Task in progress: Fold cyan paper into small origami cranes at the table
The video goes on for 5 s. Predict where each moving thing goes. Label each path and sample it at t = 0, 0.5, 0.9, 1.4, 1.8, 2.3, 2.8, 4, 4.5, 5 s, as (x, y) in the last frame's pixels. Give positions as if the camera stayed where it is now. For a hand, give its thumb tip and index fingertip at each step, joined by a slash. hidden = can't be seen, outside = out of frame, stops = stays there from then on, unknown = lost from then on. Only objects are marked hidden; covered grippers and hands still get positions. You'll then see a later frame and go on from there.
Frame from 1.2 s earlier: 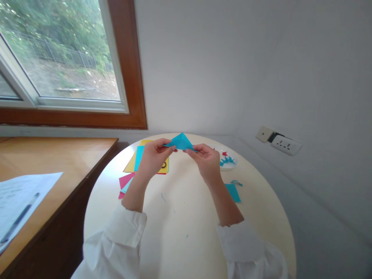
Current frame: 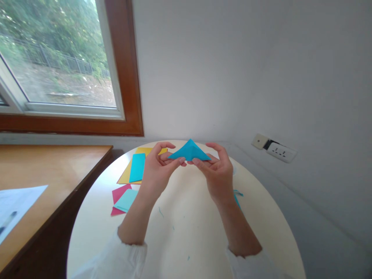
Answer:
cyan origami paper: (190, 152) (188, 155) (191, 156) (191, 157) (191, 157) (189, 157) (189, 156) (191, 157) (194, 157) (192, 166)
left hand: (187, 157)/(174, 149) (185, 161)/(176, 152) (190, 159)/(182, 152) (193, 161)/(194, 163) (195, 165)/(195, 165) (194, 165)/(193, 164) (195, 163)/(192, 162) (194, 165)/(190, 173) (195, 166)/(192, 173) (190, 161)/(187, 166)
right hand: (192, 158)/(204, 146) (189, 161)/(196, 150) (189, 162)/(194, 152) (189, 163)/(191, 160) (188, 163)/(190, 161) (192, 160)/(193, 159) (191, 159)/(194, 158) (192, 158)/(193, 163) (190, 161)/(191, 166) (195, 157)/(196, 162)

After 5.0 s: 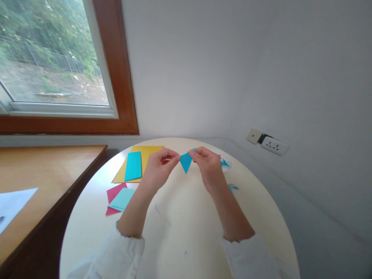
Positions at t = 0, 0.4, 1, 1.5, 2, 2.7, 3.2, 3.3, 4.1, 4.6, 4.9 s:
cyan origami paper: (186, 160) (177, 161) (182, 155) (186, 160) (182, 157) (188, 154) (189, 152) (190, 152) (189, 153) stops
left hand: (183, 156)/(181, 161) (180, 153)/(176, 159) (184, 157)/(182, 164) (187, 161)/(186, 170) (188, 160)/(183, 169) (188, 158)/(185, 151) (185, 158)/(184, 152) (184, 158)/(184, 152) (184, 158)/(184, 158) (182, 160)/(185, 161) (180, 157)/(182, 159)
right hand: (189, 151)/(190, 157) (183, 157)/(184, 160) (186, 154)/(187, 157) (185, 155)/(185, 157) (185, 155)/(184, 159) (188, 153)/(188, 147) (188, 154)/(188, 146) (187, 156)/(187, 146) (186, 158)/(186, 157) (185, 156)/(185, 159) (184, 160)/(183, 156)

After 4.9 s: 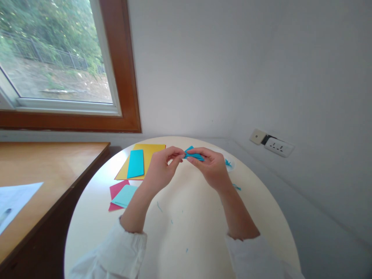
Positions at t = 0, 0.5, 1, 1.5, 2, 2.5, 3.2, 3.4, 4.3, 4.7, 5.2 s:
cyan origami paper: (193, 154) (193, 154) (192, 153) (195, 154) (197, 155) (197, 155) (196, 154) (197, 154) (195, 156) (193, 152) (184, 150)
left hand: (184, 155)/(185, 157) (186, 157)/(187, 158) (186, 157)/(186, 159) (189, 155)/(185, 156) (190, 155)/(185, 157) (190, 154)/(185, 153) (190, 153)/(185, 155) (189, 154)/(183, 154) (193, 156)/(187, 161) (188, 154)/(185, 160) (184, 151)/(180, 160)
right hand: (187, 158)/(186, 154) (191, 157)/(188, 155) (190, 156)/(189, 155) (193, 152)/(192, 154) (193, 153)/(192, 155) (195, 153)/(193, 155) (194, 152)/(192, 153) (194, 153)/(192, 153) (191, 154)/(190, 155) stops

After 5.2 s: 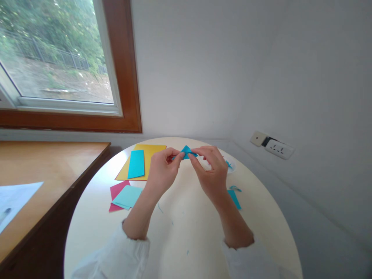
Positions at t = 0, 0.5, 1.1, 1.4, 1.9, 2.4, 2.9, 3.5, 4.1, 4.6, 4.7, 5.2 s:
cyan origami paper: (186, 152) (180, 156) (176, 156) (175, 156) (176, 156) (177, 156) (176, 156) (174, 154) (174, 154) (175, 154) (175, 154) (182, 151)
left hand: (186, 153)/(182, 162) (188, 154)/(188, 154) (185, 154)/(181, 156) (186, 154)/(180, 155) (185, 153)/(178, 153) (187, 153)/(177, 152) (186, 154)/(175, 151) (181, 151)/(173, 149) (181, 150)/(173, 149) (184, 152)/(174, 149) (184, 151)/(175, 148) (183, 152)/(185, 149)

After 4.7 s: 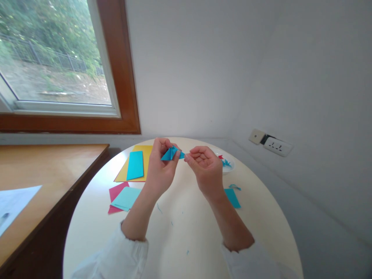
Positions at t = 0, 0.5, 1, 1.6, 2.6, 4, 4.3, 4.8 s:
cyan origami paper: (172, 154) (179, 151) (186, 150) (187, 153) (187, 150) (190, 156) stops
left hand: (181, 151)/(171, 149) (180, 152)/(182, 150) (183, 153)/(183, 152) (188, 155)/(177, 150) (187, 152)/(176, 149) (186, 156)/(187, 157) (187, 156)/(187, 156) (187, 155)/(187, 153)
right hand: (184, 155)/(191, 152) (192, 154)/(193, 153) (190, 153)/(191, 152) (192, 155)/(185, 156) (191, 159)/(181, 155) (191, 152)/(189, 154) stops

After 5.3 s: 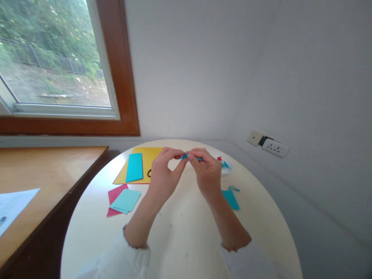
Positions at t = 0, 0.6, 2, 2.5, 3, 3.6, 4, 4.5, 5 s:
left hand: (186, 158)/(187, 158) (189, 162)/(188, 165) (194, 162)/(186, 163) (189, 162)/(185, 164) (189, 163)/(185, 165) (187, 159)/(182, 163) stops
right hand: (189, 154)/(186, 155) (190, 159)/(190, 162) (190, 159)/(189, 162) (188, 157)/(188, 159) (188, 157)/(188, 160) (183, 160)/(183, 158) (185, 162)/(184, 163) (182, 162)/(183, 162) (182, 164)/(181, 165)

